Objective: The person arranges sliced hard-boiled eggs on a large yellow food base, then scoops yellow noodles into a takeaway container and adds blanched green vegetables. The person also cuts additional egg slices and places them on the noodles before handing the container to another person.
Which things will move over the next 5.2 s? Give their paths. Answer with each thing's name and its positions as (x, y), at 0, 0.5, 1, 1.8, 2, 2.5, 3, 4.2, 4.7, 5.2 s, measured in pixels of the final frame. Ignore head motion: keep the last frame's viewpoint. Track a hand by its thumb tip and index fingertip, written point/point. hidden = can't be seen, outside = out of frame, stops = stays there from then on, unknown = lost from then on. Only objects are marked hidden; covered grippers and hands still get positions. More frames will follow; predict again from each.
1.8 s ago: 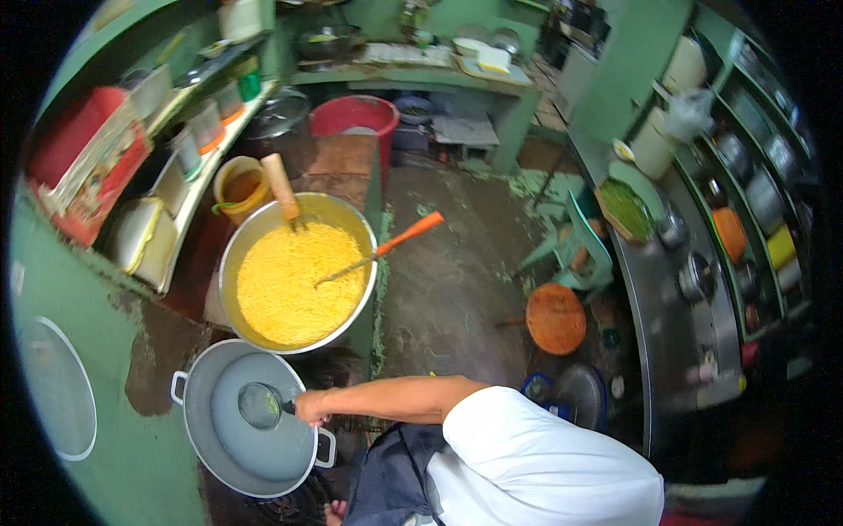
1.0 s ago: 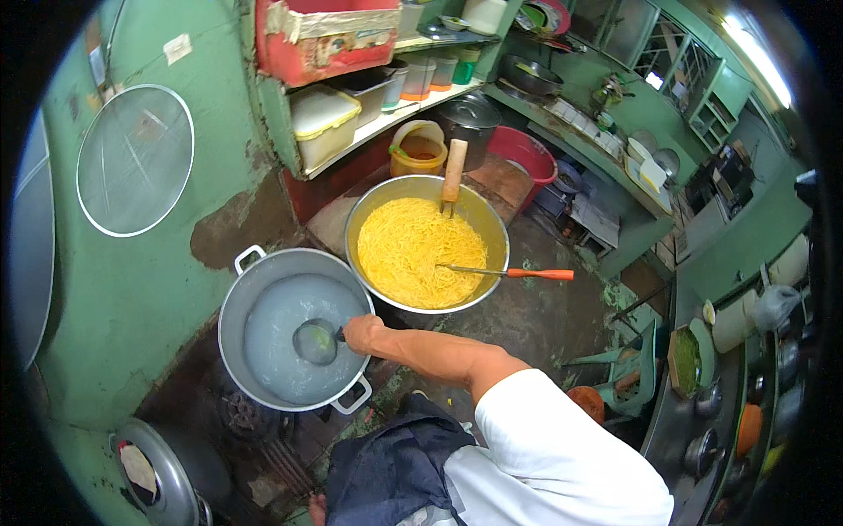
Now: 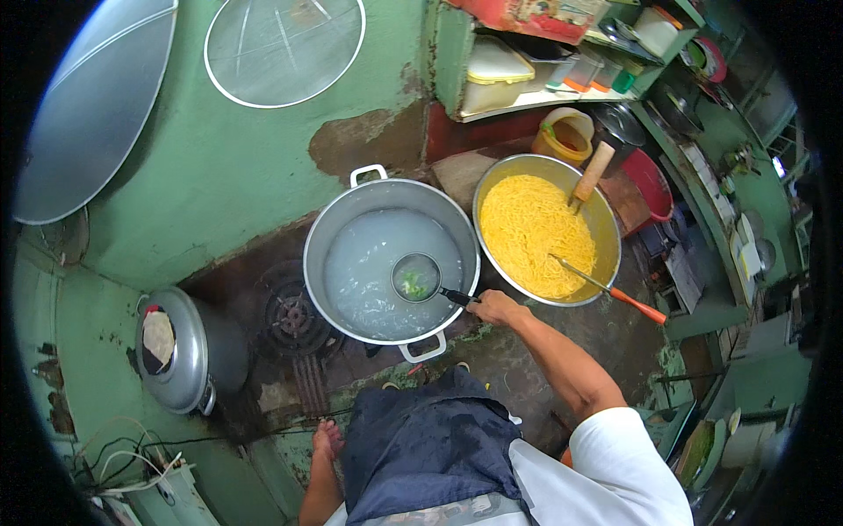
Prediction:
black-handled mesh strainer: (424, 280) (423, 276) (423, 275) (422, 274) (422, 274) (422, 273) (422, 274) (398, 275) (403, 284) (420, 278)
chopped green vegetables: (415, 285) (419, 281) (419, 273) (413, 272) (413, 273) (413, 269) (410, 270) (395, 270) (399, 276) (414, 273)
left hand: (323, 419)/(333, 422) (328, 411)/(338, 415) (328, 403)/(341, 408) (334, 408)/(348, 413) (333, 407)/(348, 411) (335, 408)/(348, 412) (337, 410)/(351, 415) (321, 453)/(335, 452) (316, 421)/(329, 422) (335, 421)/(348, 424)
right hand: (469, 306)/(482, 310) (465, 309)/(477, 324) (458, 310)/(471, 331) (461, 312)/(470, 329) (462, 313)/(470, 329) (464, 312)/(471, 328) (463, 311)/(471, 327) (452, 295)/(468, 297) (454, 313)/(465, 313) (456, 321)/(459, 332)

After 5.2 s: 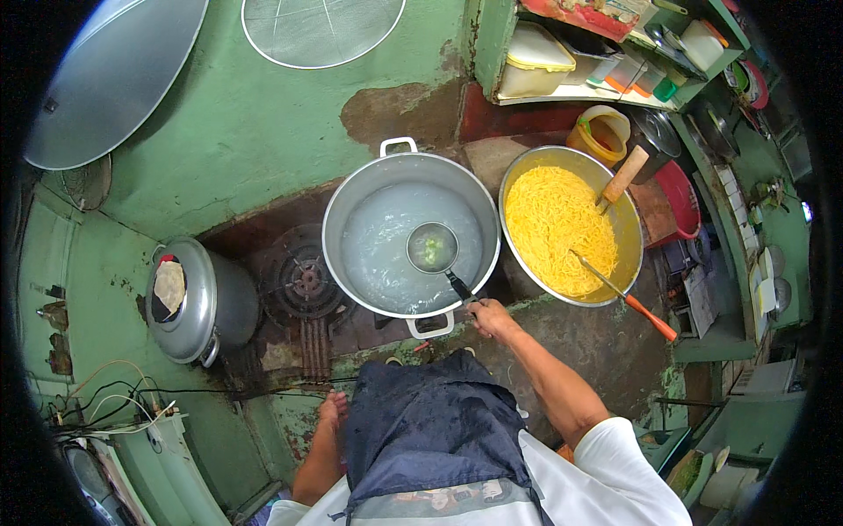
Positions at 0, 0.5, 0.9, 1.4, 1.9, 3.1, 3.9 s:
chopped green vegetables: (432, 250) (430, 248) (434, 251) (431, 260) (434, 272) (425, 265) (438, 258)
left hand: (333, 388)/(345, 393) (347, 402)/(358, 406) (370, 422)/(381, 426) (370, 432)/(381, 432) (369, 465)/(381, 464) (360, 467)/(375, 465) (361, 435)/(376, 433)

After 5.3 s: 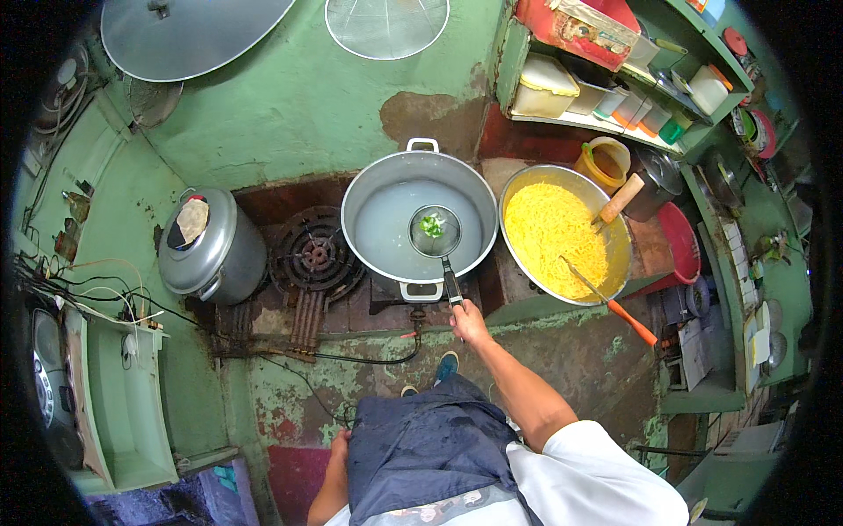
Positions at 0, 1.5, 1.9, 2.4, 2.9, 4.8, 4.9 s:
black-handled mesh strainer: (437, 242) (684, 266) (734, 332) (770, 356) (761, 363) hidden hidden
chopped green vegetables: (432, 226) (676, 245) (728, 318) (769, 358) (766, 366) (758, 358) (758, 358)
left hand: (343, 424)/(355, 431) (466, 353)/(467, 367) (559, 357)/(546, 365) (628, 314)/(623, 322) (656, 306)/(648, 315) (720, 304)/(714, 310) (740, 312)/(735, 318)
right hand: (454, 308)/(452, 310) (666, 334)/(658, 328) (714, 372)/(709, 367) (753, 373)/(752, 371) (740, 375)/(738, 380) (766, 317)/(765, 315) (774, 339)/(773, 338)

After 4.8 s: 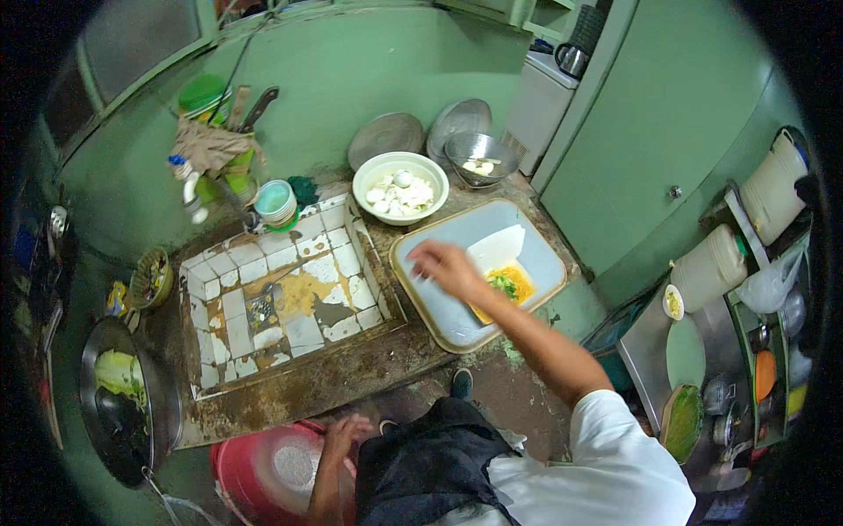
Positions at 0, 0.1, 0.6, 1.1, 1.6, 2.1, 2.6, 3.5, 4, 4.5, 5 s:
small kitchen knife: hidden hidden (464, 161) (496, 143) (525, 305) (504, 309) (524, 304) (530, 299) (513, 291) (521, 285) (556, 271)
hard-boiled egg half: hidden hidden (484, 168) (484, 168) (484, 168) (484, 168) (484, 168) (484, 168) (484, 168) (484, 168) (454, 174)
left hand: (354, 419)/(364, 421) (377, 373)/(388, 376) (456, 327)/(452, 327) (453, 319)/(453, 322) (444, 335)/(448, 338) (419, 359)/(423, 360) (424, 352)/(429, 355) (420, 351)/(427, 355) (415, 344)/(424, 348) (406, 248)/(408, 257) (465, 177)/(454, 172)
right hand: (410, 269)/(404, 267) (475, 204)/(470, 203) (483, 162)/(482, 158) (505, 151)/(502, 145) (536, 323)/(536, 312) (519, 322)/(516, 310) (536, 318)/(533, 307) (541, 311)/(540, 303) (526, 306)/(524, 295) (538, 300)/(532, 296) (572, 285)/(564, 285)

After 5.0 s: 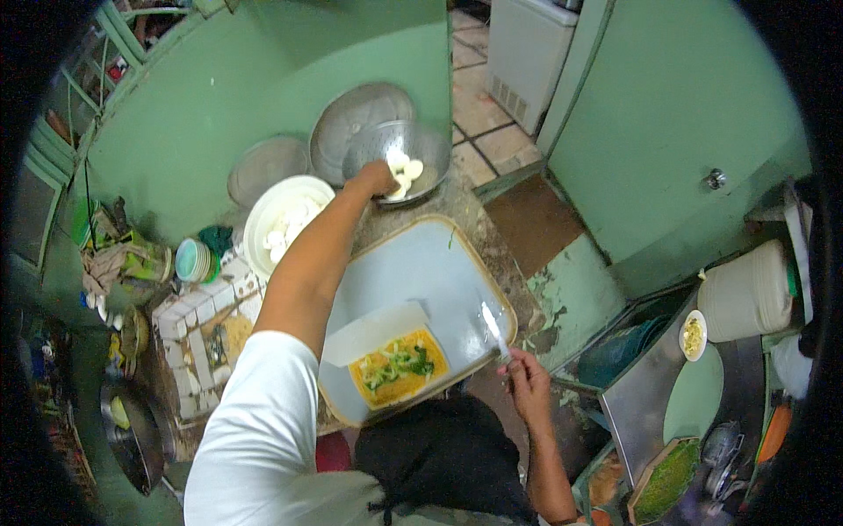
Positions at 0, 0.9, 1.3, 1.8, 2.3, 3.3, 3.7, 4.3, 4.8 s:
small kitchen knife: (498, 335) (434, 386) (387, 411) (360, 421) (369, 410) (391, 389) (394, 401) (401, 403) (416, 375)
hard-boiled egg half: (336, 218) (240, 274) (333, 388) (355, 391) (357, 384) (370, 374) (382, 376) (389, 370) (398, 355)
left hand: (396, 187)/(384, 179) (238, 267)/(247, 248) (326, 390)/(337, 372) (348, 393)/(360, 379) (352, 384)/(364, 375) (365, 373)/(375, 362) (377, 375)/(388, 365) (383, 368)/(394, 359) (394, 356)/(403, 347)
right hand: (514, 361)/(508, 354) (446, 414)/(447, 397) (392, 438)/(394, 421) (370, 447)/(370, 432) (375, 432)/(377, 418) (399, 412)/(397, 403) (402, 425)/(402, 410) (409, 419)/(410, 405) (427, 397)/(422, 389)

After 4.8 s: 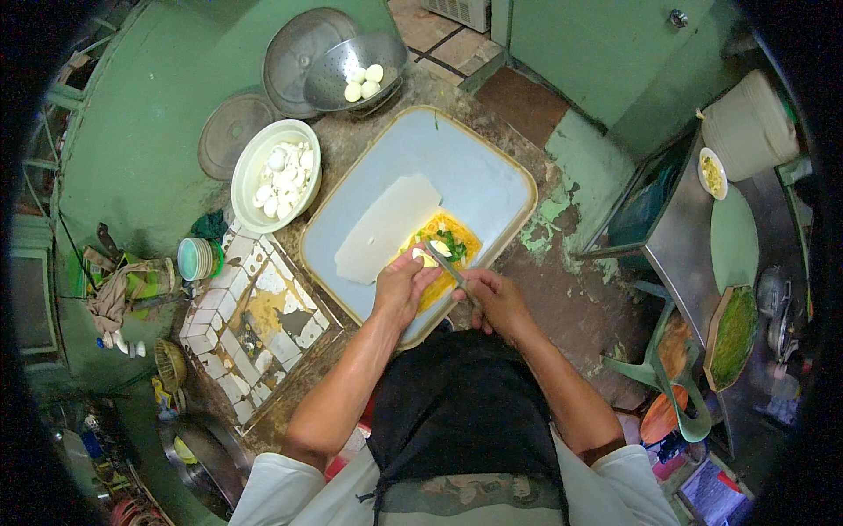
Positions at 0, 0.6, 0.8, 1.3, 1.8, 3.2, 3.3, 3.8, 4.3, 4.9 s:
chopped green vegetables: (449, 245) (449, 245) (449, 245) (449, 245) (449, 245) (449, 245) (452, 266) (509, 287) (629, 171) (621, 92)
white takeaway box of noodles: (415, 247) (415, 247) (415, 247) (415, 247) (415, 247) (445, 259) (445, 260) (507, 275) (634, 159) (630, 81)
small kitchen knife: (449, 268) (464, 252) (494, 256) (472, 174) (459, 169) (472, 174) stops
hard-boiled egg half: (424, 256) (440, 243) (426, 235) (434, 272) (434, 272) (434, 272) (444, 276) (503, 290) (632, 164) (623, 83)
left hand: (420, 257)/(427, 246) (432, 243)/(439, 237) (417, 234)/(427, 223) (361, 85)/(355, 84) (304, 126)/(303, 129) (351, 262)/(367, 258) (385, 285)/(399, 277) (436, 278)/(453, 275) (573, 142)/(599, 139) (581, 66)/(600, 70)
right hand: (469, 287)/(461, 281) (484, 269)/(474, 262) (506, 259)/(494, 255) (491, 190)/(487, 181) (486, 180)/(476, 165) (501, 237)/(503, 218) (495, 231)/(499, 222) (550, 260)/(529, 259) (649, 184)/(627, 177) (683, 147)/(669, 147)

